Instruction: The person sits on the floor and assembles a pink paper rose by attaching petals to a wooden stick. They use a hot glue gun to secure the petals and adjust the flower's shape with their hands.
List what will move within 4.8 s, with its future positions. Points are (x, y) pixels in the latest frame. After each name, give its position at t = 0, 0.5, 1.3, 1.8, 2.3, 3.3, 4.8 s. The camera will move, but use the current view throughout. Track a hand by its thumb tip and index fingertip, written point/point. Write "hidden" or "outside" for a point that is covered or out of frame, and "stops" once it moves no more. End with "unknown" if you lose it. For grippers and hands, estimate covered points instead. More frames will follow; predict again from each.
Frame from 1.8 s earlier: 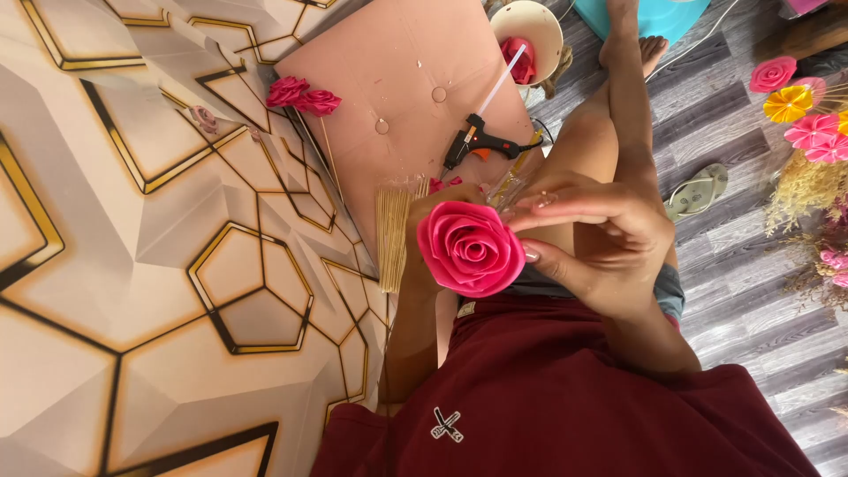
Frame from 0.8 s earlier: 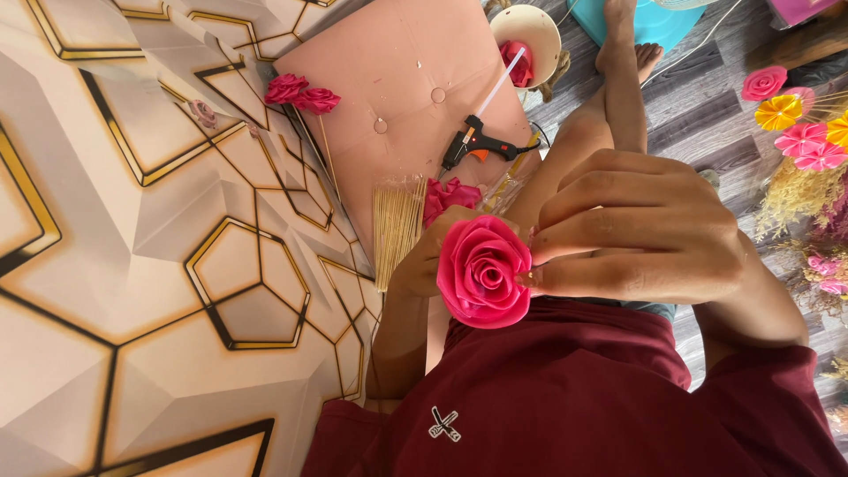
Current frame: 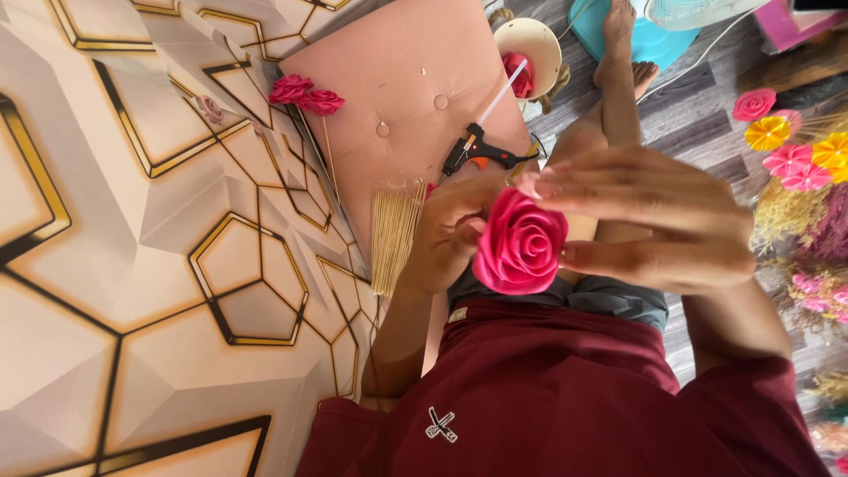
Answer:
pink rose on a wooden stick: (521, 244) (535, 245) (550, 229) (559, 171) (551, 121) (513, 109) (505, 198)
left hand: (475, 231)/(525, 218) (503, 235)/(495, 216) (512, 238)/(510, 209) (532, 215)/(520, 177) (524, 180)/(529, 133) (499, 150)/(495, 109) (493, 209)/(481, 184)
right hand: (554, 263)/(576, 261) (560, 273)/(580, 264) (578, 254)/(602, 251) (578, 205)/(615, 191) (563, 152)/(597, 131) (521, 140)/(547, 132) (499, 229)/(526, 239)

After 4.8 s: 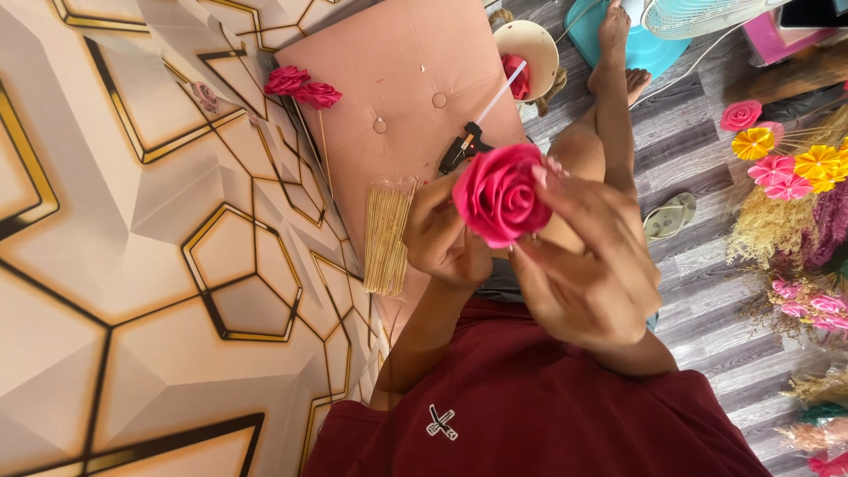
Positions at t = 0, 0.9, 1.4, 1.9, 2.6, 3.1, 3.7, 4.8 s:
pink rose on a wooden stick: (504, 196) (538, 303) (534, 293) (531, 273) (510, 215) (503, 189) (510, 205) (529, 251)
left hand: (490, 206)/(479, 181) (502, 290)/(517, 272) (500, 279)/(512, 261) (494, 264)/(510, 243) (488, 222)/(488, 196) (491, 214)/(484, 179) (500, 217)/(487, 183) (509, 253)/(510, 224)
right hand: (497, 227)/(524, 238) (565, 309)/(559, 252) (579, 294)/(556, 254) (559, 253)/(544, 224) (485, 238)/(523, 252) (486, 236)/(506, 224) (495, 249)/(514, 250) (509, 280)/(531, 275)

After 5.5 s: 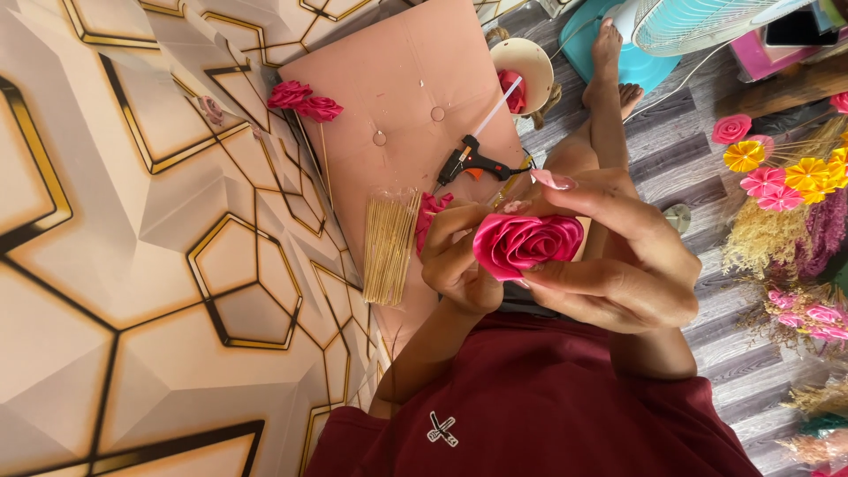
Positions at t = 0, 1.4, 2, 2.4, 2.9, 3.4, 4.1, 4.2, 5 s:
pink rose on a wooden stick: (527, 245) (519, 207) (512, 207) (507, 200) (534, 219) (520, 200) (468, 104) (461, 89) (453, 95)
left hand: (508, 243)/(507, 222) (504, 223)/(504, 188) (499, 219)/(491, 186) (497, 212)/(491, 181) (500, 223)/(518, 195) (501, 205)/(502, 180) (464, 155)/(458, 127) (461, 144)/(451, 116) (443, 133)/(440, 123)
right hand: (508, 273)/(528, 265) (490, 229)/(527, 236) (497, 243)/(521, 240) (493, 252)/(517, 231) (573, 192)/(557, 165) (535, 166)/(535, 158) (456, 210)/(446, 202) (458, 209)/(445, 202) (460, 202)/(457, 212)

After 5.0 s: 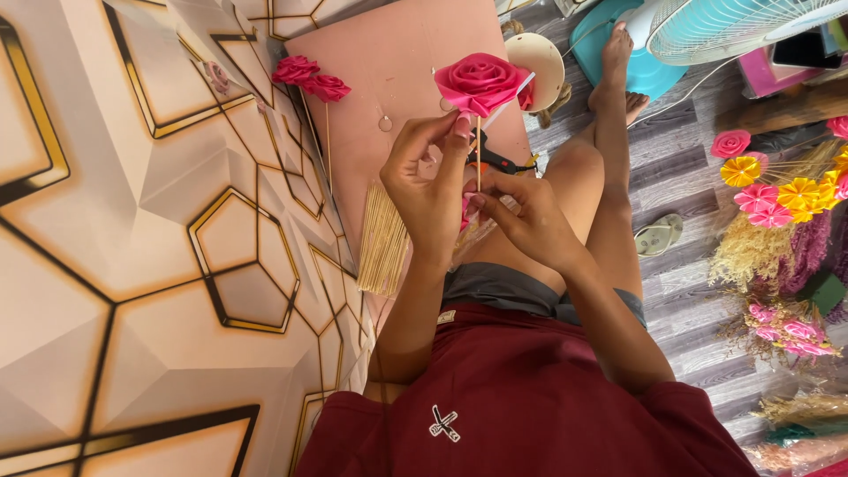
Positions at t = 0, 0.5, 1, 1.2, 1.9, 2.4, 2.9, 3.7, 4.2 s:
pink rose on a wooden stick: (480, 85) (484, 88) (496, 89) (486, 93) (490, 92) (499, 85) (493, 102) (538, 215) (521, 219)
left hand: (468, 123)/(466, 112) (473, 128)/(471, 112) (486, 125)/(484, 117) (475, 123)/(478, 124) (480, 120)/(480, 120) (511, 123)/(480, 109) (501, 130)/(489, 121) (545, 218)/(535, 188) (520, 226)/(512, 194)
right hand: (472, 197)/(469, 206) (483, 187)/(479, 194) (473, 219)/(470, 228) (470, 223)/(467, 232) (472, 213)/(472, 225) (485, 204)/(477, 216) (492, 188)/(482, 194) (486, 169)/(488, 142) (531, 194)/(535, 187)

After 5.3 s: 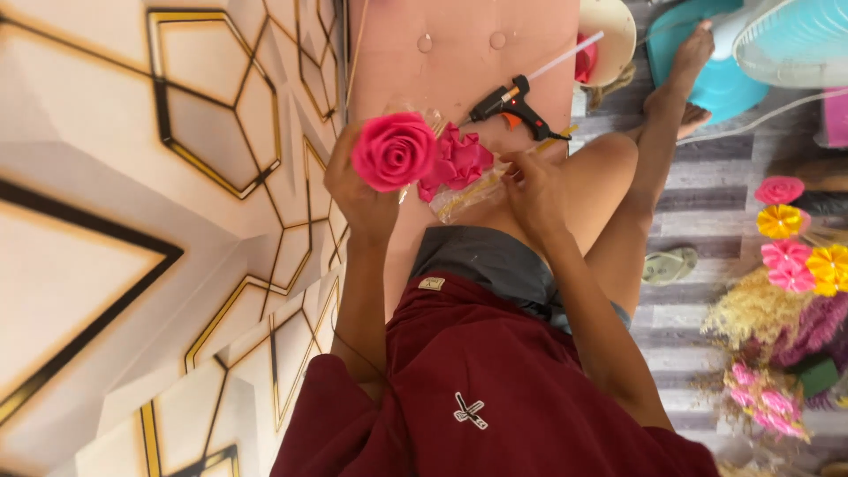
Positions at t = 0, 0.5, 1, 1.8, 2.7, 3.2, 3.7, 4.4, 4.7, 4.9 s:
pink rose on a wooden stick: (394, 151) (441, 168) (401, 138) (523, 217) (436, 145) (419, 126) (366, 79) (380, 75) (388, 77) (389, 80)
black hot glue gun: (510, 105) (510, 105) (510, 105) (510, 105) (510, 105) (510, 105) (507, 99) (550, 65) (536, 57) (526, 53)
single pink petal: hidden hidden (499, 156) (596, 181) (549, 162) (516, 141) (453, 94) stops
left hand: (417, 143)/(401, 136) (451, 155)/(437, 148) (419, 147)/(418, 147) (555, 219)/(542, 187) (509, 184)/(484, 153) (496, 159)/(478, 140) (430, 112)/(429, 117) (434, 105)/(430, 110) (439, 109)/(433, 112) (438, 112)/(431, 112)
right hand: (502, 179)/(502, 162) (446, 195)/(441, 171) (511, 163)/(515, 154) (600, 202)/(637, 190) (575, 154)/(580, 140) (554, 137)/(556, 131) (504, 124)/(541, 98) (531, 83)/(558, 77) (525, 69)/(563, 51) (518, 66)/(558, 44)

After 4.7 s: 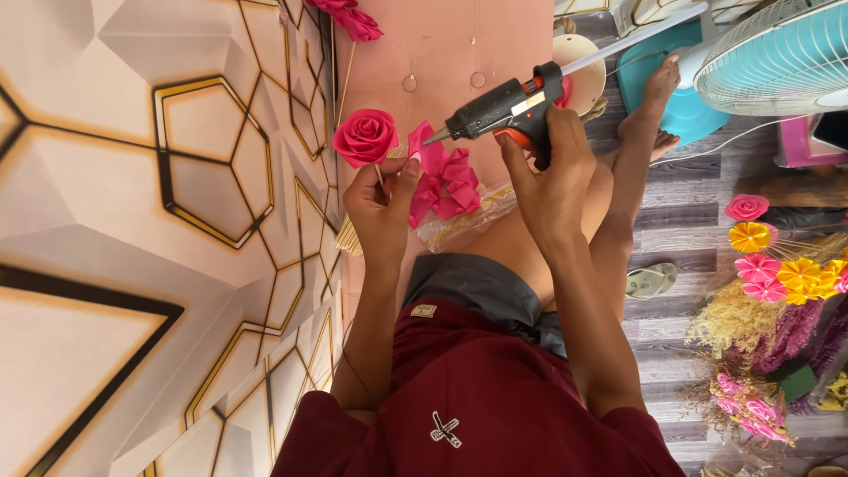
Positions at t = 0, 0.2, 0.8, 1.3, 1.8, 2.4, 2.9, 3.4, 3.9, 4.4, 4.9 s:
pink rose on a wooden stick: (366, 138) (366, 141) (365, 140) (360, 141) (336, 138) (320, 137) (320, 136) (331, 132) (364, 152) (398, 172) (429, 216)
black hot glue gun: (509, 111) (498, 108) (501, 104) (508, 100) (511, 110) (517, 124) (519, 129) (520, 108) (534, 144) stops
single pink petal: (425, 147) (424, 149) (424, 151) (424, 150) (412, 144) (401, 138) (401, 134) (416, 136) (453, 151) (512, 157) (560, 172)
left hand: (417, 166)/(412, 168) (416, 169)/(410, 168) (416, 168)/(410, 167) (414, 167)/(409, 172) (396, 159)/(398, 166) (383, 156)/(386, 158) (381, 153)/(384, 159) (390, 155)/(393, 160) (431, 169)/(432, 165) (459, 188)/(451, 176) (462, 215)/(442, 194)
right hand: (497, 129)/(532, 112) (491, 127)/(527, 107) (496, 122)/(533, 102) (501, 118)/(536, 99) (504, 126)/(536, 110) (508, 142)/(540, 123) (506, 148)/(538, 131) (503, 130)/(539, 111) (511, 197)/(465, 162) (501, 174)/(501, 156) (557, 185)/(568, 180)

